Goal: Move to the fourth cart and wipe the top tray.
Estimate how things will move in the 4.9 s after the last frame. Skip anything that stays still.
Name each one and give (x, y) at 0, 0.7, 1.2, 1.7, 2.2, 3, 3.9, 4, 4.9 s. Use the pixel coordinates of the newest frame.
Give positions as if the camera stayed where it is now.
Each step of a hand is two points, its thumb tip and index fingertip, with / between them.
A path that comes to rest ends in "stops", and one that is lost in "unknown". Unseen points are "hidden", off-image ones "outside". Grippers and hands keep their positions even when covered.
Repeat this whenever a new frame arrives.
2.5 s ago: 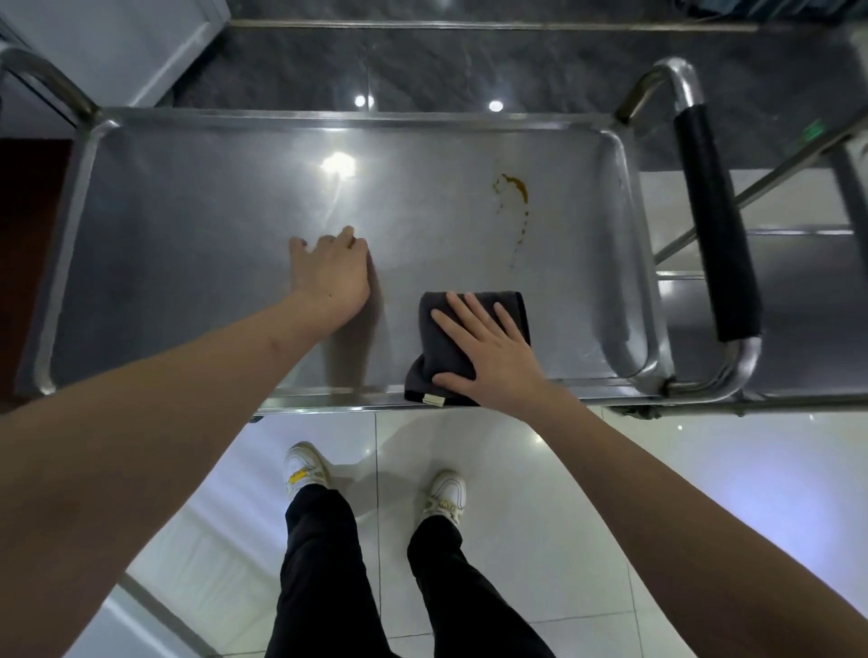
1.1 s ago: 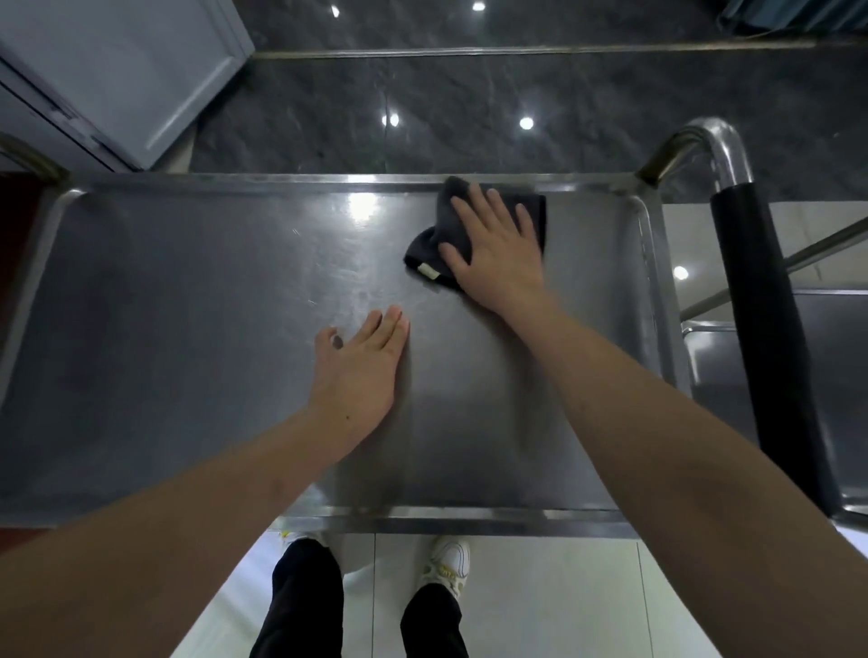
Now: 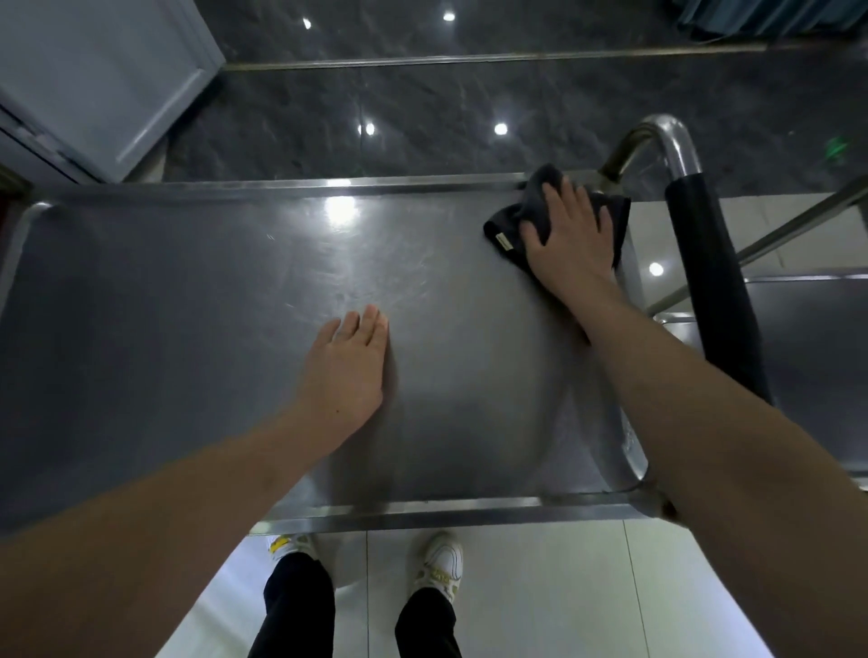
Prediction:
dark gray cleaning cloth: (559, 228) (515, 222) (565, 323) (560, 251) (576, 384) (573, 371) (548, 439) (563, 442) (575, 435)
right hand: (528, 222)/(551, 185) (486, 225)/(506, 178) (532, 323)/(573, 281) (526, 250)/(558, 210) (542, 388)/(574, 336) (538, 377)/(564, 324) (512, 475)/(521, 395) (526, 478)/(536, 396) (525, 459)/(550, 385)

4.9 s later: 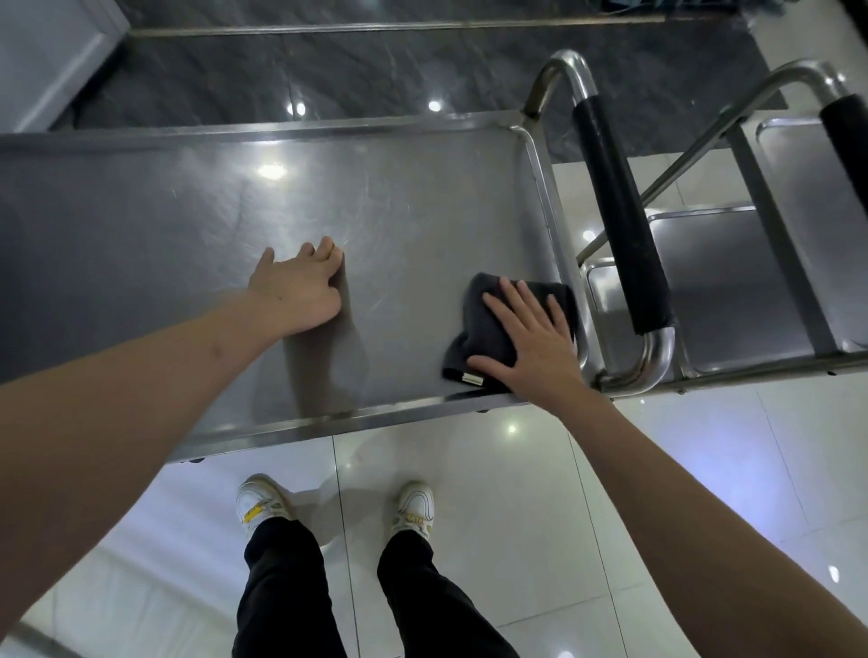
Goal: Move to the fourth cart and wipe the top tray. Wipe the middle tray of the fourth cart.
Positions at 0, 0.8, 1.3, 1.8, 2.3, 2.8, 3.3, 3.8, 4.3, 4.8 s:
dark gray cleaning cloth: (513, 330) (383, 211) (397, 303) (247, 258) (220, 413) (155, 459) (159, 529) (231, 462) (222, 429) (231, 415)
left hand: (323, 291)/(334, 254) (253, 288)/(256, 247) (205, 346)/(211, 328) (106, 426)/(122, 421) (53, 526)/(79, 510) (49, 592)/(78, 569) (82, 587)/(103, 571) (164, 481)/(173, 467) (179, 460)/(185, 451) (161, 462)/(164, 458)
right hand: (473, 354)/(489, 293) (342, 229)/(359, 179) (369, 331)/(370, 273) (202, 283)/(225, 227) (179, 440)/(191, 381) (109, 485)/(117, 442) (142, 551)/(136, 516) (236, 467)/(244, 444) (219, 430)/(227, 406) (204, 425)/(206, 392)

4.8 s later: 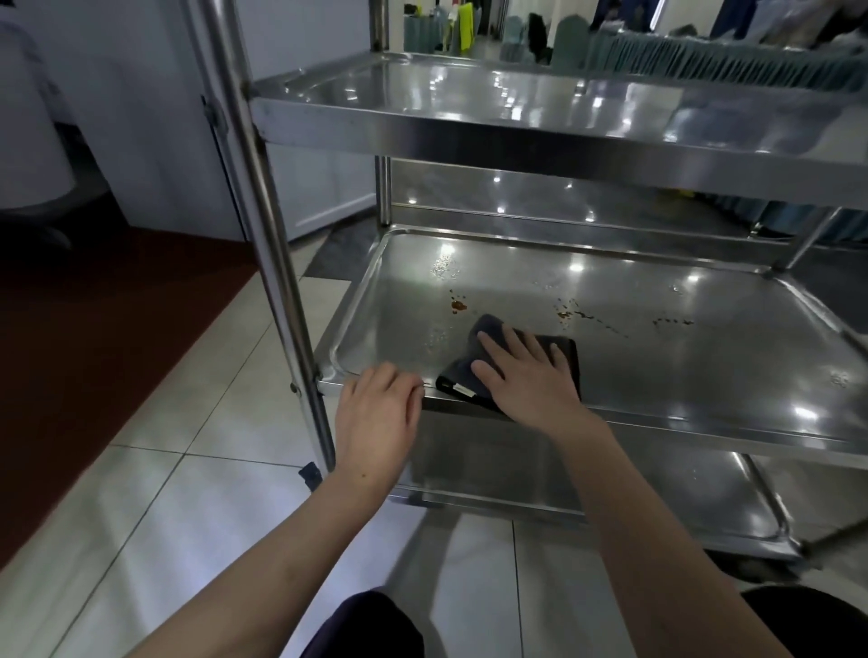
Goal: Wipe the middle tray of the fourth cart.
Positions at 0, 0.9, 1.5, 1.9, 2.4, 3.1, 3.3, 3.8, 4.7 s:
dark gray cleaning cloth: (510, 364) (444, 297) (440, 296) (400, 322) (390, 297) (381, 314) (406, 337) (433, 342) (558, 365)
left hand: (414, 387)/(413, 388) (402, 384)/(396, 398) (406, 386)/(398, 397) (402, 388)/(401, 390) (402, 383)/(398, 399) (399, 387)/(397, 401) (402, 387)/(394, 402) (406, 386)/(401, 400) (429, 375)/(415, 387)
right hand: (480, 359)/(483, 329) (412, 302)/(426, 273) (420, 298)/(423, 275) (372, 340)/(376, 297) (364, 307)/(367, 279) (348, 333)/(356, 291) (376, 360)/(378, 313) (394, 359)/(406, 312) (534, 379)/(529, 336)

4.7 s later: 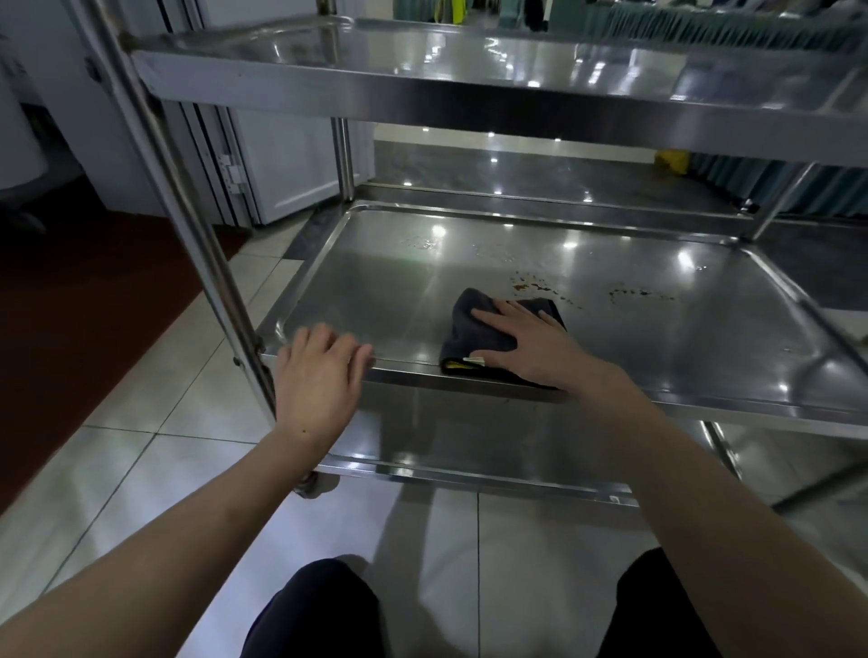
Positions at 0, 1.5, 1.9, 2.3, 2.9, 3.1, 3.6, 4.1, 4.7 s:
dark gray cleaning cloth: (499, 335) (498, 307) (584, 299) (494, 316) (547, 339) (508, 331) (600, 347) (689, 357) (693, 295)
left hand: (361, 345)/(352, 358) (423, 298)/(413, 301) (422, 298)/(416, 302) (413, 303)/(416, 295) (419, 313)/(425, 301) (427, 312)/(433, 301) (519, 315)/(521, 306) (577, 333)/(579, 322) (586, 336)/(589, 324)
right hand: (473, 350)/(473, 307) (468, 316)/(465, 288) (560, 300)/(564, 277) (453, 327)/(461, 294) (508, 354)/(513, 316) (471, 349)/(475, 308) (575, 361)/(570, 322) (666, 374)/(649, 334) (671, 297)/(662, 276)

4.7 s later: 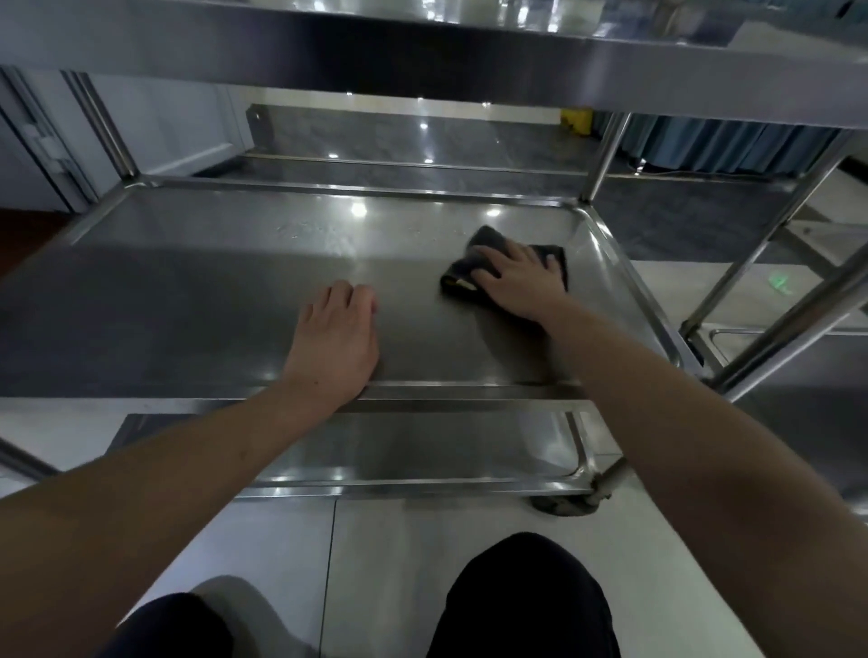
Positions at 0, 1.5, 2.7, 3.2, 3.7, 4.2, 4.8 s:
dark gray cleaning cloth: (502, 269) (503, 264) (590, 315) (568, 274) (567, 334) (538, 333) (552, 355)
left hand: (360, 328)/(364, 314) (367, 325)/(368, 321) (374, 313)/(365, 316) (371, 312)/(365, 317) (363, 307)/(355, 316) stops
right hand: (475, 272)/(474, 248) (477, 265)/(481, 241) (562, 316)/(559, 284) (545, 273)/(543, 249) (535, 343)/(531, 307) (505, 341)/(505, 304) (515, 358)/(515, 325)

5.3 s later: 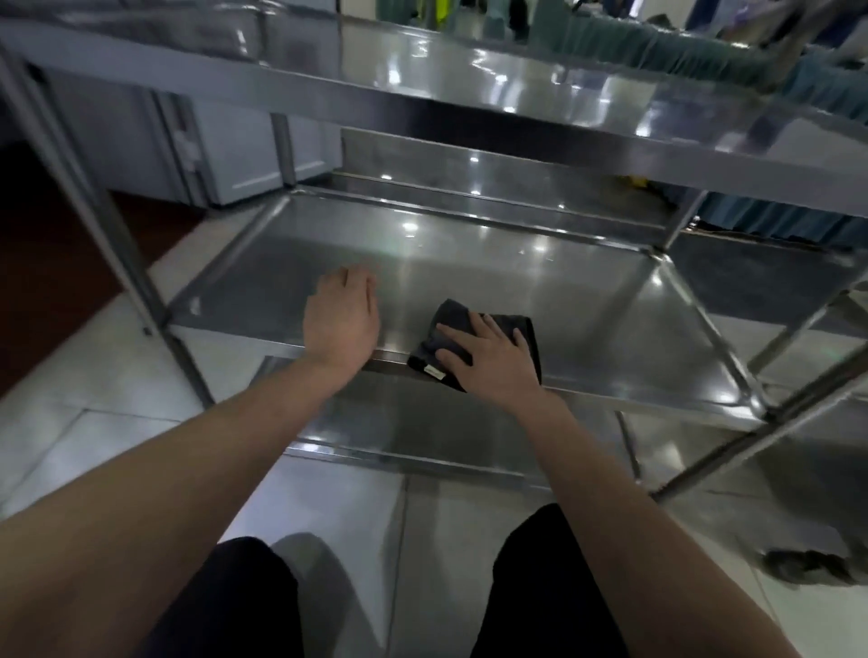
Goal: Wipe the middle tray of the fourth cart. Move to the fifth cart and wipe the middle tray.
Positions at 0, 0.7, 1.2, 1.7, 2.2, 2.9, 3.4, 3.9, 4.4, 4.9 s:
dark gray cleaning cloth: (475, 346) (230, 318) (164, 352) hidden hidden outside outside outside outside outside
left hand: (365, 285)/(364, 289) (97, 373)/(115, 368) outside unknown
right hand: (440, 350)/(438, 323) (185, 338)/(185, 301) (188, 361)/(142, 331) unknown

